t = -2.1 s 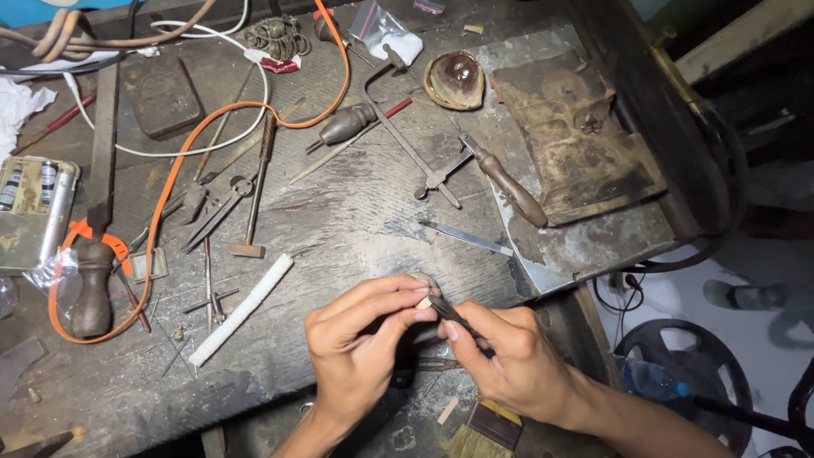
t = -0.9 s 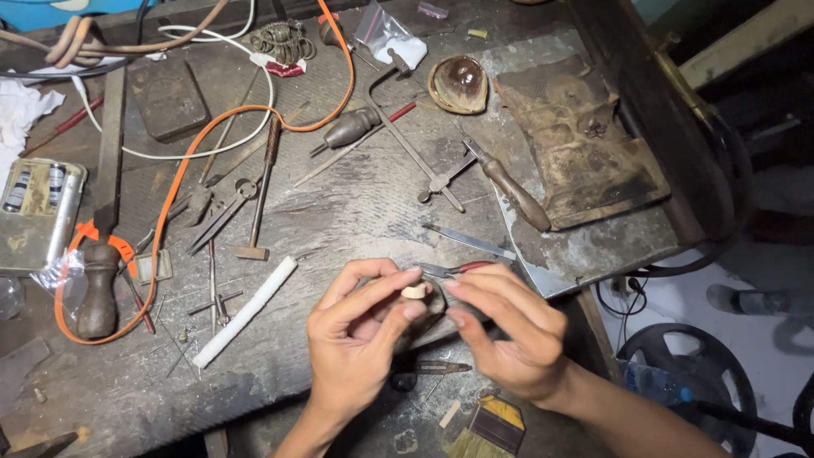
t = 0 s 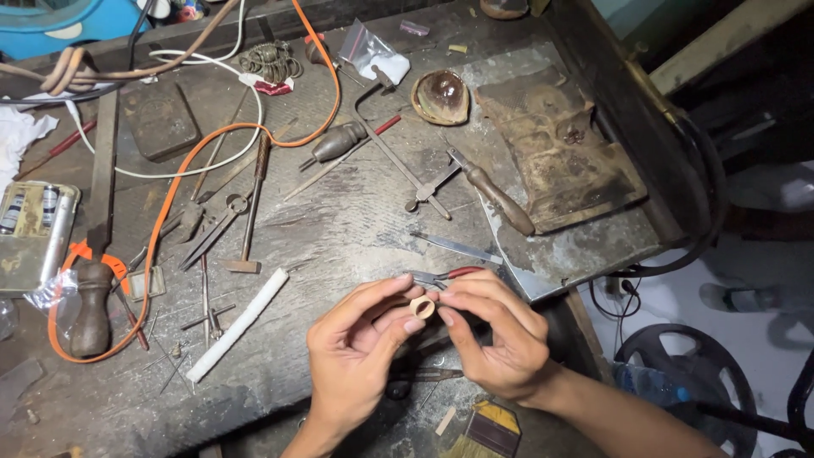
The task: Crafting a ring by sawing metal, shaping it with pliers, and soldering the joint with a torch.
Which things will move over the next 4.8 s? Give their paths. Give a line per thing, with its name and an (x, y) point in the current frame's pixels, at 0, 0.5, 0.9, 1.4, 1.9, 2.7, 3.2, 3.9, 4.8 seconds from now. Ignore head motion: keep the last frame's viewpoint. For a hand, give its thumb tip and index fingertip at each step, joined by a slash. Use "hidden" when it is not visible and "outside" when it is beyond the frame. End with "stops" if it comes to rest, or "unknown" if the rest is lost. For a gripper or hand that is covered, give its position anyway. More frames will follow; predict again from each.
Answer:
metal ring band: (422, 307) (427, 310) (426, 308) (442, 340) (442, 350) (344, 298) stops
white stick: (238, 324) (238, 324) (238, 324) (238, 324) (238, 324) (238, 324) (231, 308) (179, 304) (173, 307)
left hand: (420, 322)/(408, 283) (422, 319)/(415, 290) (419, 317)/(415, 287) (437, 351)/(414, 285) (437, 358)/(418, 303) (335, 314)/(333, 286) (209, 344)/(211, 320) (206, 356)/(204, 341) (354, 389)/(319, 364)
right hand: (444, 309)/(444, 297) (440, 318)/(437, 304) (452, 335)/(465, 304) (557, 434)/(462, 304) (592, 398)/(470, 283) (537, 326)/(463, 261) (497, 341)/(452, 289) (490, 340)/(448, 298) (483, 342)/(445, 304)

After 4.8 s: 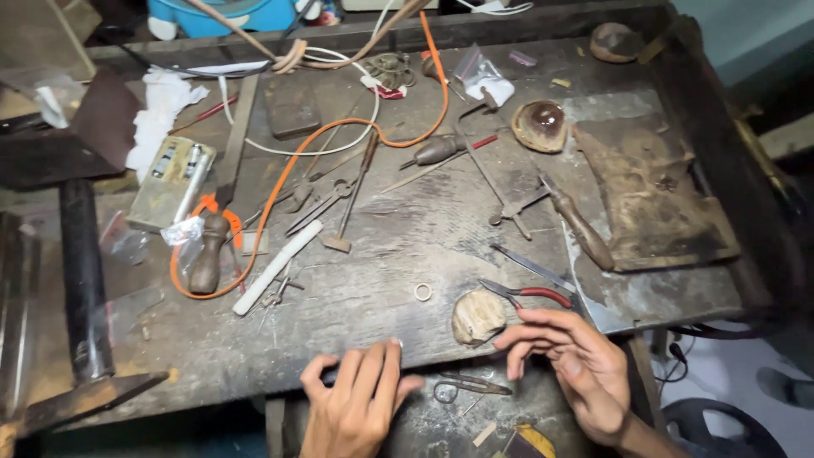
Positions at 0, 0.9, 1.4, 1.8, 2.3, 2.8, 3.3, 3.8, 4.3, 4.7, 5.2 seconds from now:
dark metal snips: (469, 385) (469, 385) (462, 383) (455, 387) (469, 382) (436, 384) (480, 368) (487, 364) (493, 369) stops
left hand: (425, 375)/(395, 345) (374, 310)/(371, 305) (385, 316)/(382, 312) (386, 316)/(383, 313) (457, 365)/(458, 365) (414, 321)/(417, 322) (432, 330)/(423, 325) (454, 351)/(448, 343) (459, 352)/(451, 343) (458, 352)/(450, 343) (459, 355)/(460, 331)
right hand: (566, 357)/(525, 315) (548, 347)/(545, 344) (513, 413)/(493, 397) (503, 402)/(487, 400) (471, 398)/(469, 383) (445, 415)/(455, 368) (470, 391)/(473, 358) (457, 403)/(494, 363) (460, 396)/(518, 386) (460, 398)/(520, 388) (463, 398)/(527, 391)

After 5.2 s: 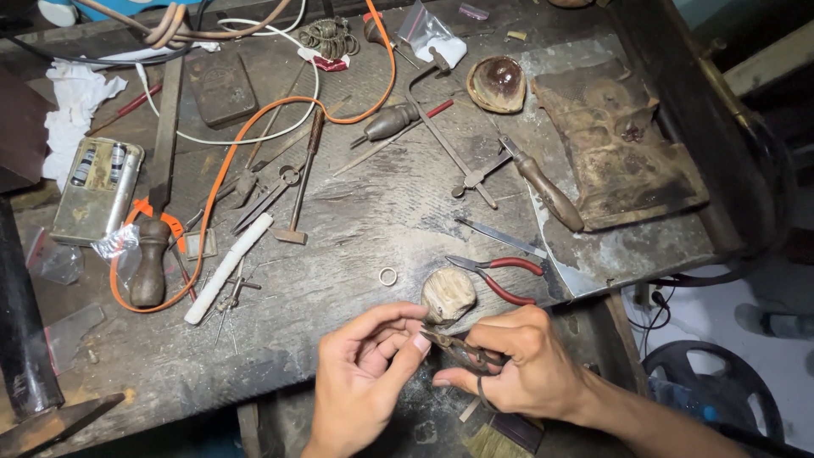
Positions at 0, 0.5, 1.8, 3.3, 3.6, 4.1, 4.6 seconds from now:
dark metal snips: (466, 352) (459, 357) (384, 335) (452, 421) stops
left hand: (425, 341)/(425, 315) (421, 344)/(435, 337) (354, 319)/(370, 303) (338, 260)/(315, 300) (377, 140)/(364, 144) (430, 31)/(407, 24) (420, 24)/(401, 14)
right hand: (433, 384)/(498, 369) (433, 390)/(495, 374) (375, 355)/(428, 366) (467, 435)/(478, 444) (458, 438)/(469, 445) (474, 445)/(474, 433) (506, 285)/(505, 271)

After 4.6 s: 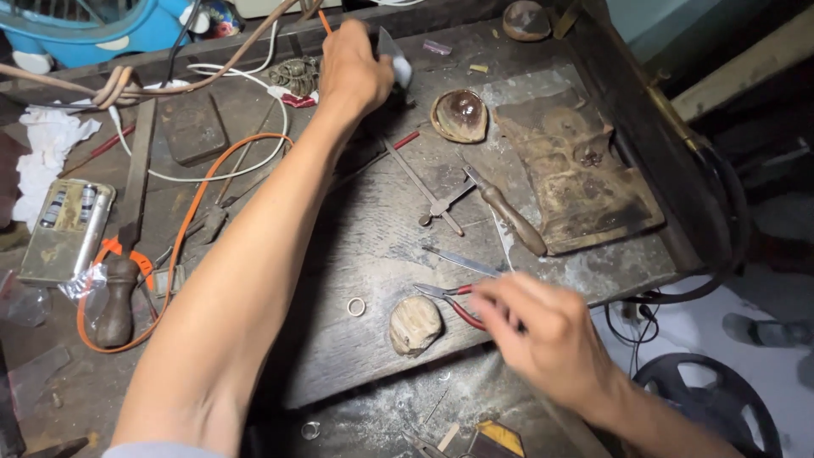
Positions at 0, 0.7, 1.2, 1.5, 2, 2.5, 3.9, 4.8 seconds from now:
metal ring band: (356, 307) (356, 307) (453, 274) (509, 256) (598, 226) hidden (597, 242) (596, 241)
steel tweezers: (468, 263) (398, 277) (376, 285) (459, 255) (625, 233) (670, 217) (630, 264) (642, 260)
small zip bag of white powder: (396, 64) (293, 221) (294, 228) (303, 246) (308, 247) (314, 257) (324, 247) (324, 247)
left hand: (386, 59)/(367, 50) (291, 228)/(293, 208) (318, 232)/(296, 247) (338, 248)/(300, 261) (342, 258)/(298, 272) (343, 260)/(337, 248) (344, 263)/(319, 217) (342, 263)/(320, 221)
right hand: (471, 309)/(470, 295) (393, 290)/(386, 281) (363, 308)/(358, 300) (430, 267)/(421, 254) (594, 230)/(611, 215) (634, 202)/(649, 193) (604, 247)/(613, 240) (618, 247)/(626, 236)

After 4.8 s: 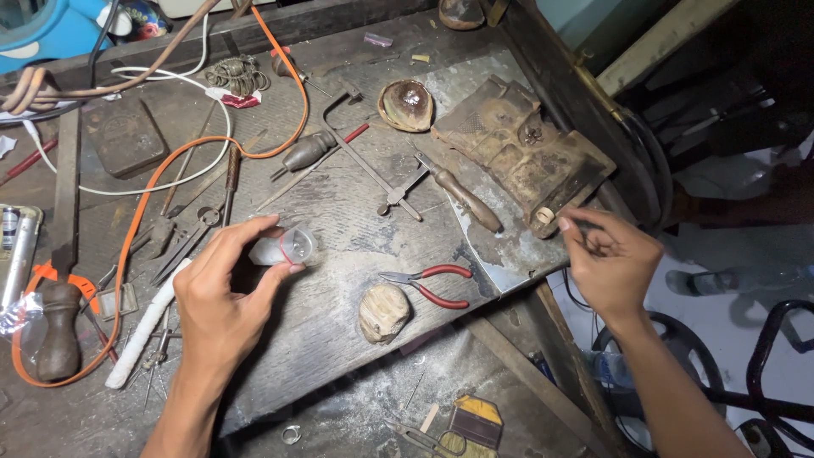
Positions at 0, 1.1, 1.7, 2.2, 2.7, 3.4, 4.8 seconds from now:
steel tweezers: (585, 229) (327, 253) (322, 255) (397, 267) (642, 242) (606, 222) (601, 217)
left hand: (301, 262)/(274, 222) (284, 269)/(274, 222) stops
right hand: (562, 220)/(568, 209) (324, 259)/(318, 253) (319, 259)/(314, 258) (409, 268)/(400, 271) (623, 240)/(629, 236) (584, 223)/(587, 219) (583, 224)/(582, 214)

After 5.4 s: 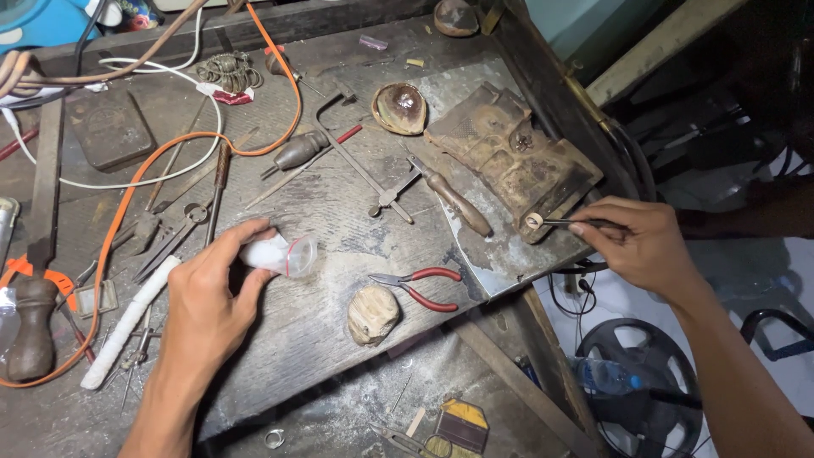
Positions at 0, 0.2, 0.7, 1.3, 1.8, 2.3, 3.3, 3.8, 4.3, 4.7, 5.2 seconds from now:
steel tweezers: (589, 224) (597, 218) (515, 249) (337, 260) (312, 270) (311, 260) (338, 251) (310, 187) (295, 171) stops
small zip bag of white powder: (281, 256) (282, 256) (281, 262) (274, 272) (265, 268) (260, 266) (250, 264) (255, 256) (274, 263) (277, 264) (200, 231)
left hand: (273, 267)/(265, 226) (276, 266)/(269, 225) (278, 258)/(279, 230) (289, 264)/(274, 234) (275, 261)/(272, 232) (280, 261)/(273, 229) (266, 260)/(241, 220) (249, 244)/(238, 230) (268, 252)/(261, 250) (280, 253)/(273, 254) (182, 248)/(149, 233)
right hand: (574, 230)/(571, 220) (586, 225)/(585, 215) (518, 255)/(518, 242) (341, 267)/(330, 263) (332, 273)/(321, 268) (329, 260)/(319, 258) (349, 249)/(339, 245) (324, 229)/(312, 202) (289, 240)/(286, 245) (282, 245)/(279, 249) (405, 222)/(395, 218)

